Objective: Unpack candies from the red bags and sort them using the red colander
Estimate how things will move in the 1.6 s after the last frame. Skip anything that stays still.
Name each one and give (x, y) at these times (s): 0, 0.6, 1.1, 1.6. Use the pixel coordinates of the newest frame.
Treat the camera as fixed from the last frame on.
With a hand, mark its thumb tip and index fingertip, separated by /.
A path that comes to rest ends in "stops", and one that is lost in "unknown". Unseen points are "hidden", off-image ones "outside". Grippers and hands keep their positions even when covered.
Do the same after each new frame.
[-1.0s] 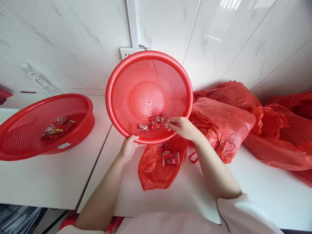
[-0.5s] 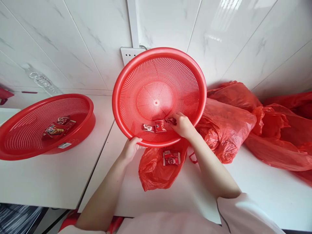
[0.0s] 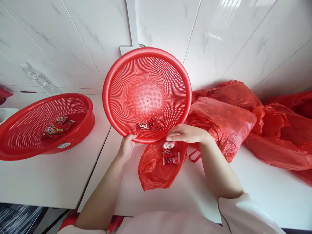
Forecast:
small red colander: (147, 96) (159, 98) (148, 95) (151, 94)
small red and white candy: (169, 144) (168, 154) stops
red square candy packet: (154, 124) (162, 124) (163, 124) (171, 149)
left hand: (137, 134)/(140, 134) (142, 137)/(146, 137) (138, 134)/(140, 132) (141, 136)/(145, 132)
right hand: (168, 136)/(167, 139) (163, 125)/(160, 122) (164, 128)/(160, 124) (162, 128)/(158, 127)

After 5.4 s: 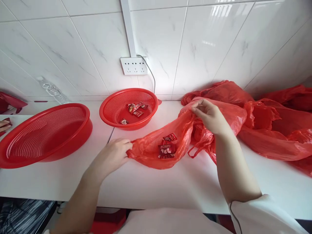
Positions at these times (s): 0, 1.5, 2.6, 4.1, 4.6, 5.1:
red plastic bag: (163, 146) (166, 142) (173, 146) (164, 144) (166, 140) (165, 139)
left hand: (130, 153)/(131, 155) (125, 98)/(119, 95) (181, 137)/(179, 116) (164, 113)/(172, 119) (166, 115)/(173, 108) (143, 110)/(148, 100)
right hand: (194, 108)/(193, 109) (204, 100)/(198, 98) (190, 113)/(184, 113) (174, 124)/(171, 125) (175, 111)/(173, 109) (192, 101)/(194, 119)

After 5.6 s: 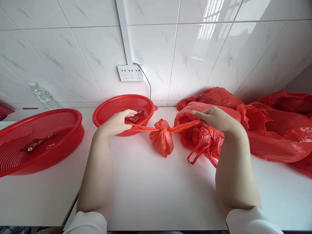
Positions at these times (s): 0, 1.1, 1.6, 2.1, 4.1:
red plastic bag: (162, 137) outside outside outside hidden
red plastic bag: hidden hidden hidden (269, 123) (178, 134)
left hand: (133, 127)/(138, 113) (137, 124)/(135, 121) unknown
right hand: (196, 112)/(206, 123) outside outside (259, 107)/(255, 106) (200, 122)/(198, 126)

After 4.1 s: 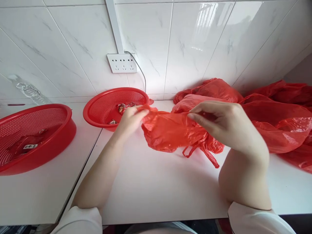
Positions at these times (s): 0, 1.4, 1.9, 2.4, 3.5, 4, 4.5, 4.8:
small red colander: (116, 108) (116, 108) (116, 108) (116, 108) (116, 108) (121, 107) (129, 102) (137, 99)
red plastic bag: (171, 130) (166, 128) (169, 126) (153, 141) (144, 151) (148, 160) stops
right hand: (194, 117)/(192, 120) (195, 106)/(189, 102) (165, 136)/(159, 138) (172, 144)/(170, 141) (169, 153)/(154, 140) (156, 153)/(147, 143) (155, 143)/(152, 143) (155, 127)/(157, 128)

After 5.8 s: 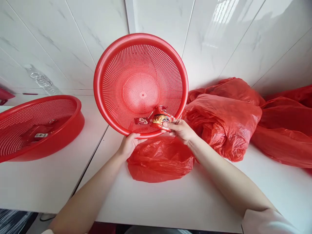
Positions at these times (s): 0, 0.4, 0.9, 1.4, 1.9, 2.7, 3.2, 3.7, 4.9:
small red colander: (141, 87) (140, 86) (142, 87) (145, 87) (148, 85) (131, 73) (158, 78) (134, 77) (140, 76)
red plastic bag: (160, 160) (160, 160) (160, 160) (160, 160) (160, 160) (164, 147) (163, 151) stops
yellow and red candy packet: (161, 120) (159, 133) (165, 138) (166, 135) (168, 149) hidden hidden hidden hidden
red candy packet with pale edges: (143, 108) (143, 108) (143, 108) (143, 108) (143, 108) (143, 108) (163, 120) (167, 125) (167, 124)
left hand: (140, 133)/(145, 129) (140, 133)/(147, 130) (140, 133)/(147, 131) (141, 134)/(147, 129) (142, 135)/(147, 130) (139, 132)/(141, 124) (147, 138)/(151, 132) (138, 131)/(138, 130) (140, 133)/(141, 127)
right hand: (163, 125)/(162, 124) (162, 133)/(161, 127) (171, 132)/(165, 128) (169, 129)/(168, 127) (170, 141)/(171, 141) (169, 134)/(167, 132) (159, 138)/(157, 121) (168, 120)/(165, 125) (170, 117)/(167, 119)

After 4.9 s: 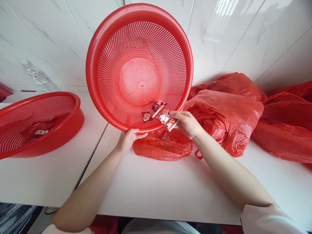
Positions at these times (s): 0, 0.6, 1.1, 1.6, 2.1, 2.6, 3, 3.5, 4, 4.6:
small red colander: (139, 70) (142, 68) (161, 71) (141, 83) (155, 89) (165, 87) (142, 71) (157, 84) (171, 88) (129, 84)
small red candy with white print: (147, 116) (147, 116) (153, 120) (173, 128) hidden hidden hidden hidden hidden hidden
red candy packet with white label: (158, 107) (158, 107) (158, 107) (158, 107) (169, 118) (165, 119) (173, 131) (182, 150) stops
dark red candy: hidden hidden hidden hidden hidden (162, 128) (162, 128) (164, 122) (165, 124) (178, 130)
left hand: (139, 129)/(140, 124) (138, 129)/(139, 118) (145, 134)/(148, 127) (137, 128)/(140, 127) (140, 130)/(142, 129) (140, 131)/(143, 128) (133, 127)/(135, 124) (144, 132)/(148, 127) (145, 134)/(150, 129) (125, 121)/(128, 119)
right hand: (170, 113)/(167, 115) (170, 119)/(166, 117) (160, 136)/(155, 117) (174, 122)/(168, 122) (169, 120)/(169, 111) (170, 115)/(170, 119) (177, 126)/(177, 130) (166, 127)/(163, 117) (167, 126)/(165, 126) (173, 124)/(173, 120)

